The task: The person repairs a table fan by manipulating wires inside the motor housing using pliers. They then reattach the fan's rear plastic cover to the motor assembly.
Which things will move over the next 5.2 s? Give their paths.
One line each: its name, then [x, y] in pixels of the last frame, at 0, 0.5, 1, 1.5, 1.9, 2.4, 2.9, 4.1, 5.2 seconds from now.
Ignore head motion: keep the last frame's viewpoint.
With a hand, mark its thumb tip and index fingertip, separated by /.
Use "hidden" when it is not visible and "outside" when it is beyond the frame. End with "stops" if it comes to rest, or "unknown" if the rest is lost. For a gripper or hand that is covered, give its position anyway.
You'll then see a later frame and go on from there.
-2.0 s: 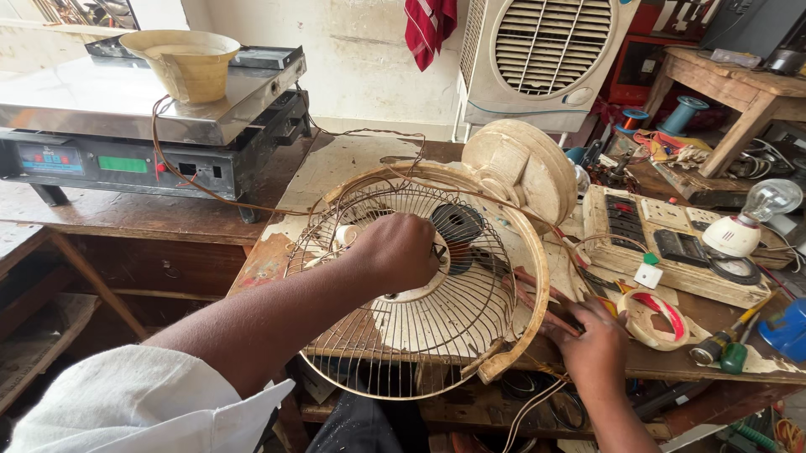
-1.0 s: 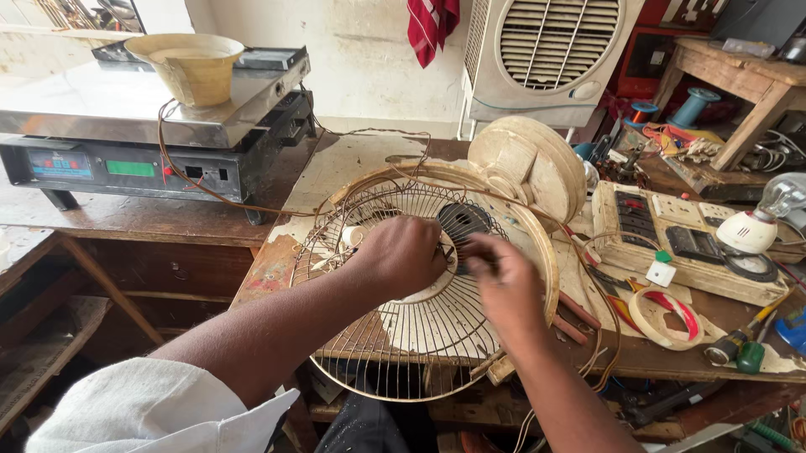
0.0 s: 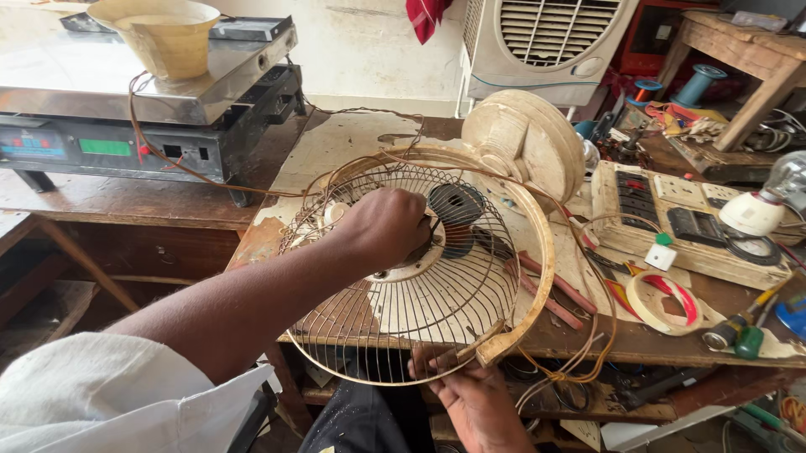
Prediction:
table fan with wire guard: [413, 249] [401, 237] [396, 237] [398, 240] [400, 244] [399, 241] stops
left hand: [428, 226]/[405, 232] [419, 213]/[391, 221] [420, 213]/[391, 222] [415, 219]/[384, 214] [414, 224]/[392, 223] [421, 220]/[397, 220] [413, 213]/[391, 216] [427, 193]/[394, 203] [396, 261]/[382, 268]
right hand: [439, 358]/[433, 349] [433, 356]/[424, 292] [413, 351]/[409, 283] [425, 355]/[419, 324] [428, 363]/[426, 325] [430, 360]/[421, 320] [424, 363]/[422, 291] [441, 358]/[424, 311] [408, 368]/[416, 272]

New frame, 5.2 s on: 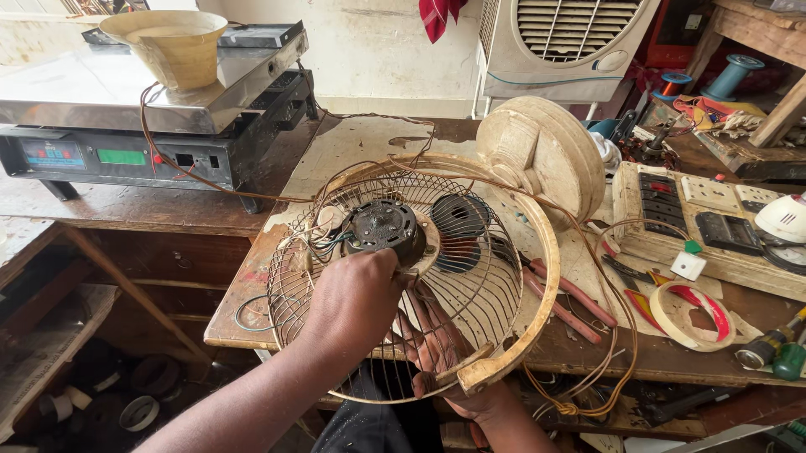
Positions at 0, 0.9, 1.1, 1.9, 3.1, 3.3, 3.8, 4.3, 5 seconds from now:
left hand: [400, 274]/[386, 281] [414, 196]/[403, 211] [387, 218]/[398, 209] [386, 177]/[401, 173] [376, 202]/[384, 206] [382, 202]/[378, 206] [367, 206]/[396, 191] [395, 280]/[388, 287] [409, 237]/[404, 239]
right hand: [411, 386]/[422, 285] [440, 374]/[429, 340] [444, 376]/[429, 331] [444, 370]/[432, 341] [438, 380]/[432, 332] [434, 379]/[429, 327] [439, 378]/[431, 327] [435, 376]/[423, 315] [435, 382]/[427, 306]

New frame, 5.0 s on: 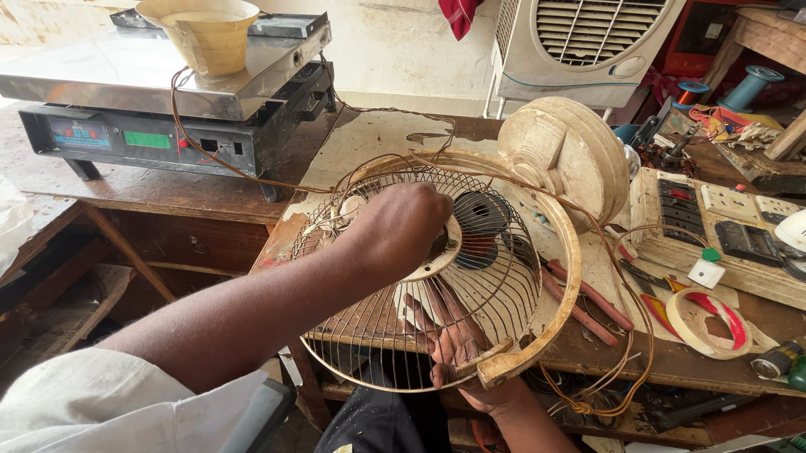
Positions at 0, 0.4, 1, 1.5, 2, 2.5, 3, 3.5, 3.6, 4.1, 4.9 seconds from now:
left hand: [432, 229]/[427, 230] [415, 226]/[414, 233] [434, 218]/[422, 227] [434, 219]/[424, 224] [413, 230]/[418, 240] [420, 230]/[420, 233] [419, 228]/[425, 241] [416, 230]/[418, 233] [412, 230]/[416, 232] [417, 223]/[415, 236] [428, 218]/[431, 222]
right hand: [450, 373]/[442, 298] [444, 371]/[438, 290] [429, 370]/[439, 276] [442, 366]/[438, 282] [434, 369]/[441, 279] [434, 368]/[440, 281] [433, 371]/[444, 286] [435, 370]/[436, 283] [431, 371]/[436, 282] [427, 373]/[432, 288] [429, 377]/[437, 284]

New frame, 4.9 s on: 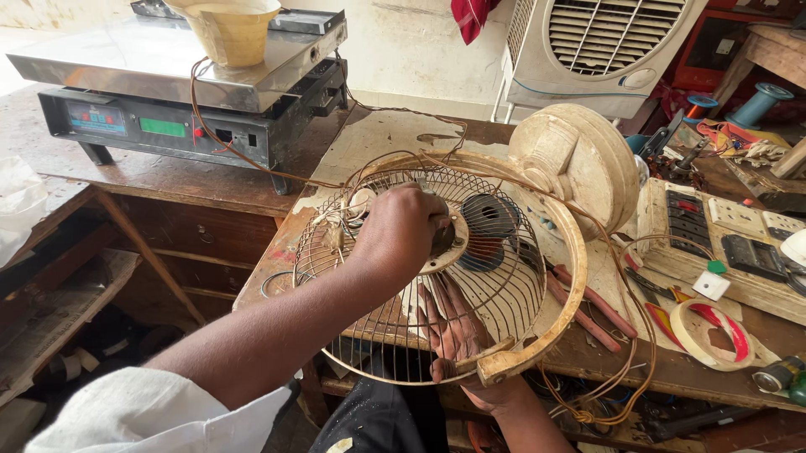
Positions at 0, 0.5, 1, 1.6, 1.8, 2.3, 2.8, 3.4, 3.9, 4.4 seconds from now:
table fan with wire guard: [429, 242] [430, 241] [429, 240] [426, 239] [428, 239] [430, 241] [432, 249] [425, 251] stops
left hand: [440, 217]/[442, 221] [443, 214]/[444, 218] [436, 225]/[446, 224] [399, 383]/[431, 299] [401, 386]/[429, 298] [409, 392]/[435, 300] [409, 389]/[434, 311] [406, 226]/[435, 202] [426, 216]/[433, 200] [429, 221]/[436, 204]
right hand: [434, 374]/[444, 283] [445, 369]/[445, 283] [448, 367]/[450, 280] [437, 372]/[444, 286] [440, 350]/[443, 281] [430, 354]/[442, 297] outside/[471, 440] [455, 245]/[449, 235] [464, 242]/[461, 235] [452, 242]/[461, 242]

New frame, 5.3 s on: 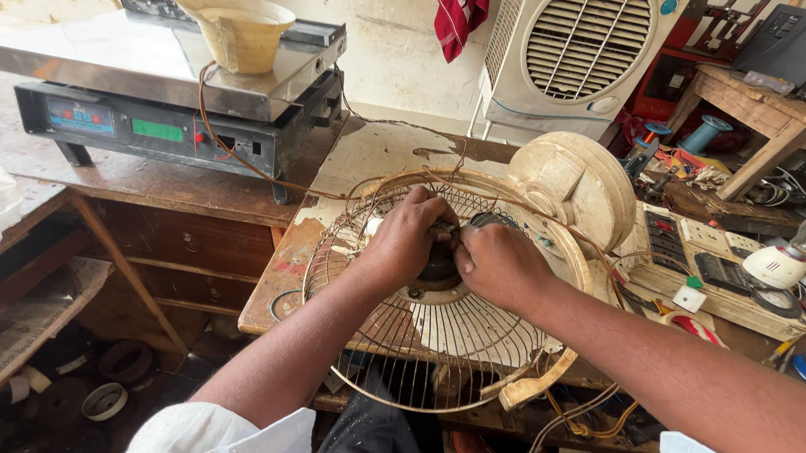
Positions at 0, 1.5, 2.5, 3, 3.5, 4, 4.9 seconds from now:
red-handled pliers: [594, 312] [594, 312] [594, 312] [594, 312] [594, 312] [585, 307] [657, 303]
left hand: [447, 235]/[450, 221] [435, 233]/[450, 221] [446, 234]/[451, 223] [444, 233]/[450, 222] [458, 259]/[463, 234] [461, 256]/[468, 242] [395, 205]/[413, 187]
right hand: [470, 252]/[477, 260] [462, 253]/[471, 254] [470, 252]/[471, 253] [466, 253]/[465, 255] [624, 296]/[632, 283] [586, 336]/[605, 313] [675, 324]/[685, 319]

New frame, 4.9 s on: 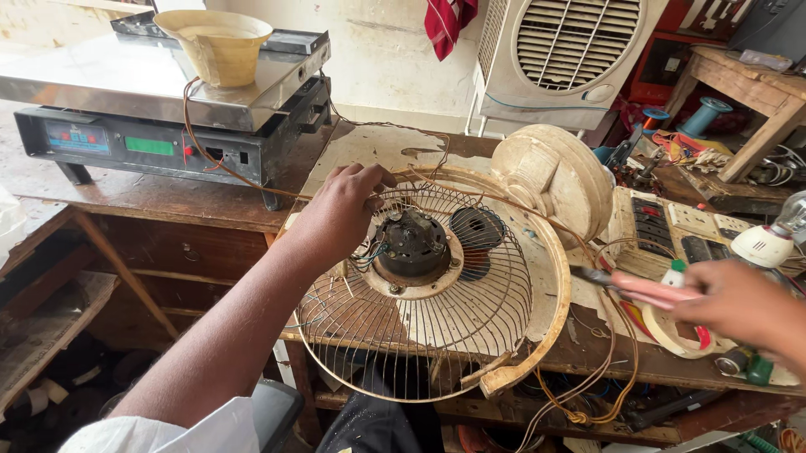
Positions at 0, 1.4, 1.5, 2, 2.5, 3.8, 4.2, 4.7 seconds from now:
table fan with wire guard: [422, 258] [407, 245] [411, 250] [429, 263] stops
red-handled pliers: [640, 288] [445, 95] [442, 108] [424, 121] [409, 130] [372, 137] [394, 152] [396, 153]
left hand: [373, 202]/[389, 183] [403, 181]/[388, 157] [383, 169]/[375, 177] [401, 200]/[404, 216] [388, 219]/[405, 218] [382, 215]/[398, 212] [383, 211]/[397, 209] [387, 211]/[402, 202]
right hand: [665, 309]/[676, 303] [454, 39]/[471, 27] [447, 40]/[462, 24] [433, 32]/[429, 72] [400, 57]/[391, 73] [342, 86]/[324, 99] [365, 83]/[356, 81] [371, 100]/[360, 87]

